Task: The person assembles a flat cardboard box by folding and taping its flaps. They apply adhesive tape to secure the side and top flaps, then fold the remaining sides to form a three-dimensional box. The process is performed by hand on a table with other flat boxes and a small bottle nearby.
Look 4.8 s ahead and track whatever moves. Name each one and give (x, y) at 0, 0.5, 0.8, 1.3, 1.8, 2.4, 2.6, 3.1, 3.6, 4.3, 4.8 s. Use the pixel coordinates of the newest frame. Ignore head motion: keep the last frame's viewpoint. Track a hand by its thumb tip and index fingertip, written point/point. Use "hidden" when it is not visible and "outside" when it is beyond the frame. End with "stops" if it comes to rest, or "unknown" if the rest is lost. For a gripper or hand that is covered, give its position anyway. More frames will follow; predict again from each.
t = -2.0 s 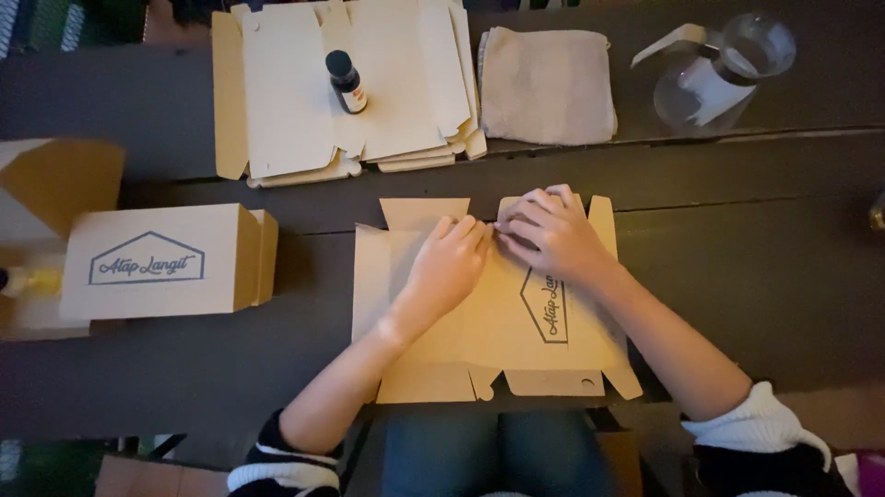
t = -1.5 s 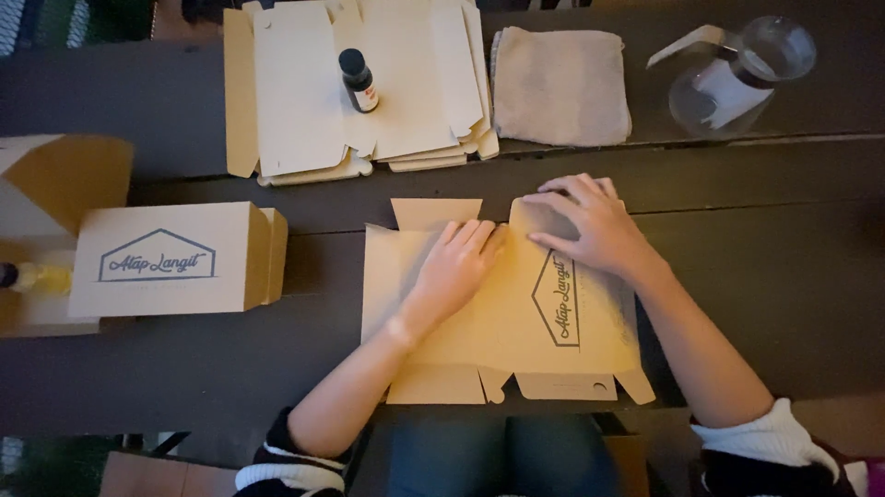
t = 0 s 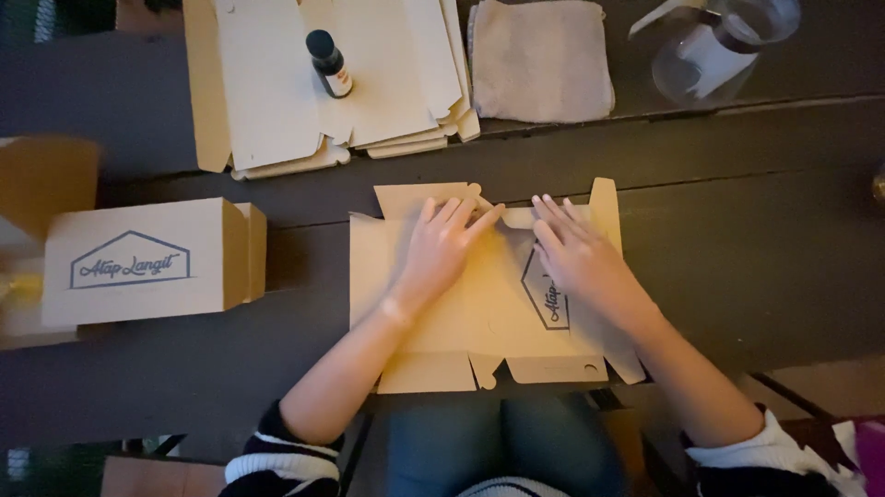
left hand: (476, 219)/(498, 212) (492, 229)/(500, 227) (492, 233)/(500, 228) (489, 235)/(503, 225) (504, 239)/(505, 225) (515, 253)/(519, 239) stops
right hand: (534, 243)/(537, 230) (520, 272)/(533, 237) (516, 273)/(516, 218) (545, 272)/(550, 216) (558, 268)/(563, 213) (544, 260)/(545, 222) (552, 256)/(546, 220) (598, 210)/(593, 172) (595, 213)/(593, 173) (597, 229)/(594, 220) (598, 243)/(600, 220)

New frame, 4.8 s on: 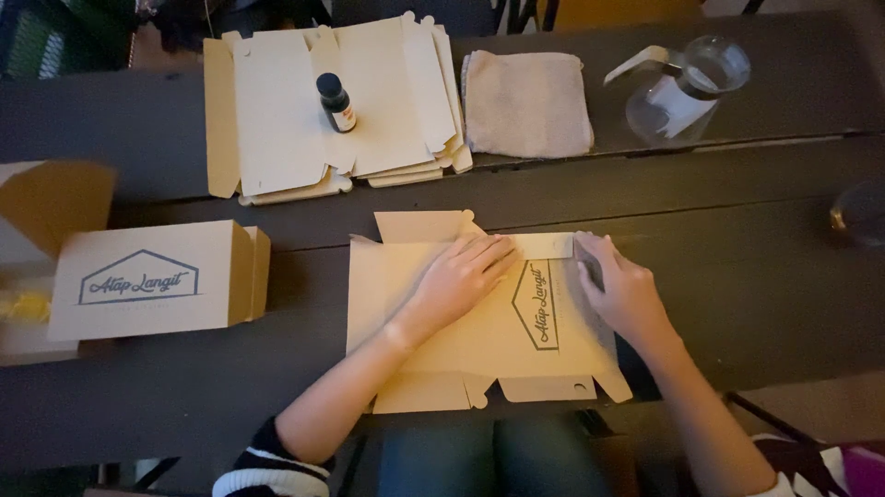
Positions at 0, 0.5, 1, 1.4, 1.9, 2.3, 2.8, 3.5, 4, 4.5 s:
right hand: (582, 266)/(583, 245) (578, 264)/(572, 234) (553, 219)/(578, 168) (543, 228)/(559, 174) (541, 233)/(551, 179) (541, 231)/(545, 181) (542, 232)/(542, 186) stops

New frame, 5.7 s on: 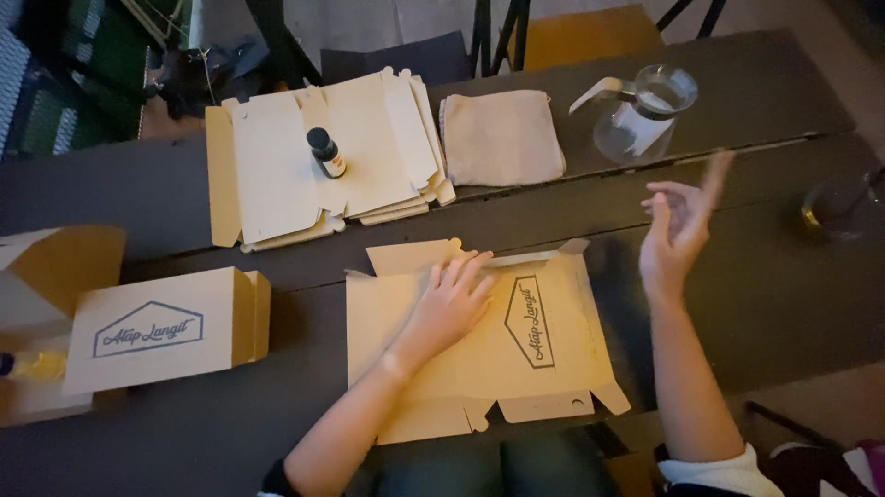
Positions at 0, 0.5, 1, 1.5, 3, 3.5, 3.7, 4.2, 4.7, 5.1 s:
brown cardboard box blank with logo: (476, 338) (475, 336) (476, 337) (476, 336) (457, 191) (437, 243) (457, 302) (447, 291) (455, 288) (453, 284)
left hand: (488, 296)/(489, 281) (489, 297)/(492, 262) (491, 295)/(494, 266) (489, 294)/(487, 268) (353, 268)/(351, 217) (350, 336)/(331, 279) (379, 366)/(376, 321) (467, 418)/(457, 378) (426, 425)/(433, 409) (413, 416)/(421, 402)
right hand: (661, 198)/(712, 165) (631, 208)/(624, 214) (705, 187)/(813, 185) (685, 193)/(708, 183) (567, 208)/(601, 168) (577, 351)/(585, 348) (561, 389)/(562, 392) (543, 375)/(537, 367) (558, 381)/(553, 372) (588, 366)/(571, 358)

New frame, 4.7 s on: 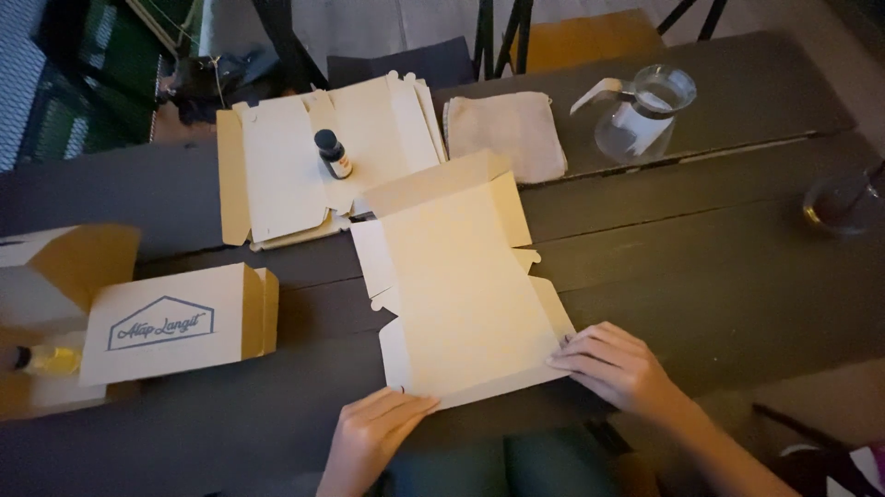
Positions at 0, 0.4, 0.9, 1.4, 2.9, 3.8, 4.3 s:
brown cardboard box blank with logo: (456, 282) (455, 277) (459, 280) (461, 306) (459, 296) stops
left hand: (427, 414)/(434, 399) (415, 405)/(423, 391) (409, 413)/(423, 398) (418, 424)/(422, 415) (485, 384)/(491, 353) (494, 389)/(488, 338) (481, 394)/(480, 336)
right hand: (557, 371)/(552, 362) (587, 357)/(570, 349) (581, 367)/(563, 361) (560, 398)/(549, 390) (545, 376)/(551, 354) (477, 399)/(447, 354) (476, 398)/(444, 345)

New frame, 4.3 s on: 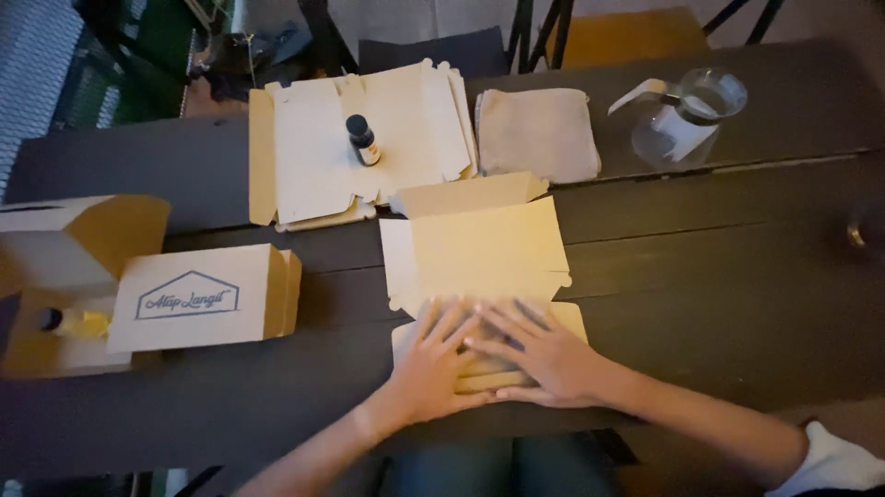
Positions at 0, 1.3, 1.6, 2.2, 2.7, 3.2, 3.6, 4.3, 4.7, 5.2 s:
brown cardboard box blank with logo: (481, 290) (487, 284) (487, 285) (483, 301) (483, 301) (479, 300) (471, 297) (480, 323) stops
left hand: (501, 394)/(503, 335) (473, 251)/(460, 199) (471, 250)/(460, 202) (410, 216)/(385, 185) (414, 218)/(396, 220) (400, 218)/(398, 215) (379, 211)/(377, 196) (411, 261)/(389, 225) (423, 236)/(411, 216) (392, 242)/(384, 217)
right hand: (495, 398)/(466, 341) (481, 234)/(476, 193) (480, 241)/(474, 199) (532, 204)/(538, 170) (533, 208)/(538, 197) (523, 220)/(539, 198) (542, 229)/(542, 170) (522, 258)/(521, 199) (492, 266)/(496, 211) (537, 240)/(552, 202)

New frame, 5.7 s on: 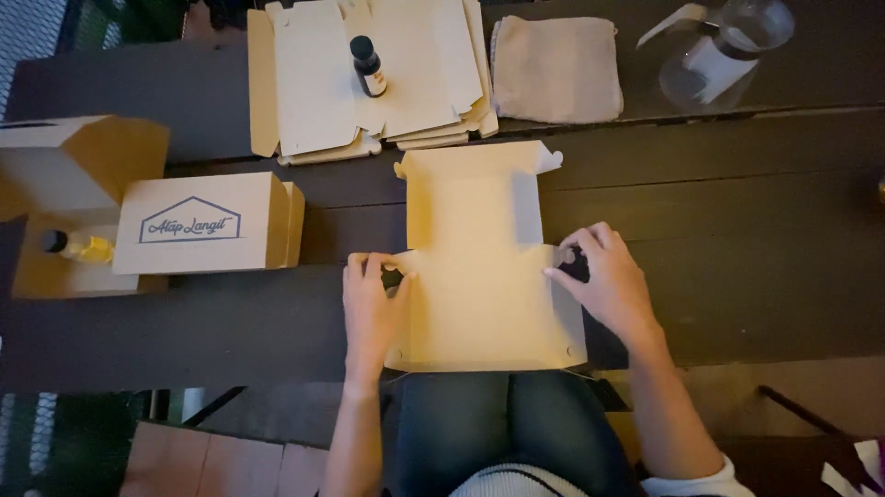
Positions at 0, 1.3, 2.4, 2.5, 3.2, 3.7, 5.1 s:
brown cardboard box blank with logo: (480, 260) (491, 272) (488, 270) (488, 269) (481, 275) (476, 272) (479, 288)
left hand: (411, 279)/(394, 267) (396, 338)/(384, 332) (431, 362)/(411, 292) (434, 358)/(412, 294) (418, 335)/(421, 302) (462, 333)/(451, 313) (420, 396)/(432, 400)
right hand: (552, 274)/(565, 251) (582, 307)/(595, 296) (570, 323)/(576, 280) (569, 320)/(576, 278) (553, 307)/(560, 279) (524, 319)/(532, 298) (583, 380)/(583, 386)

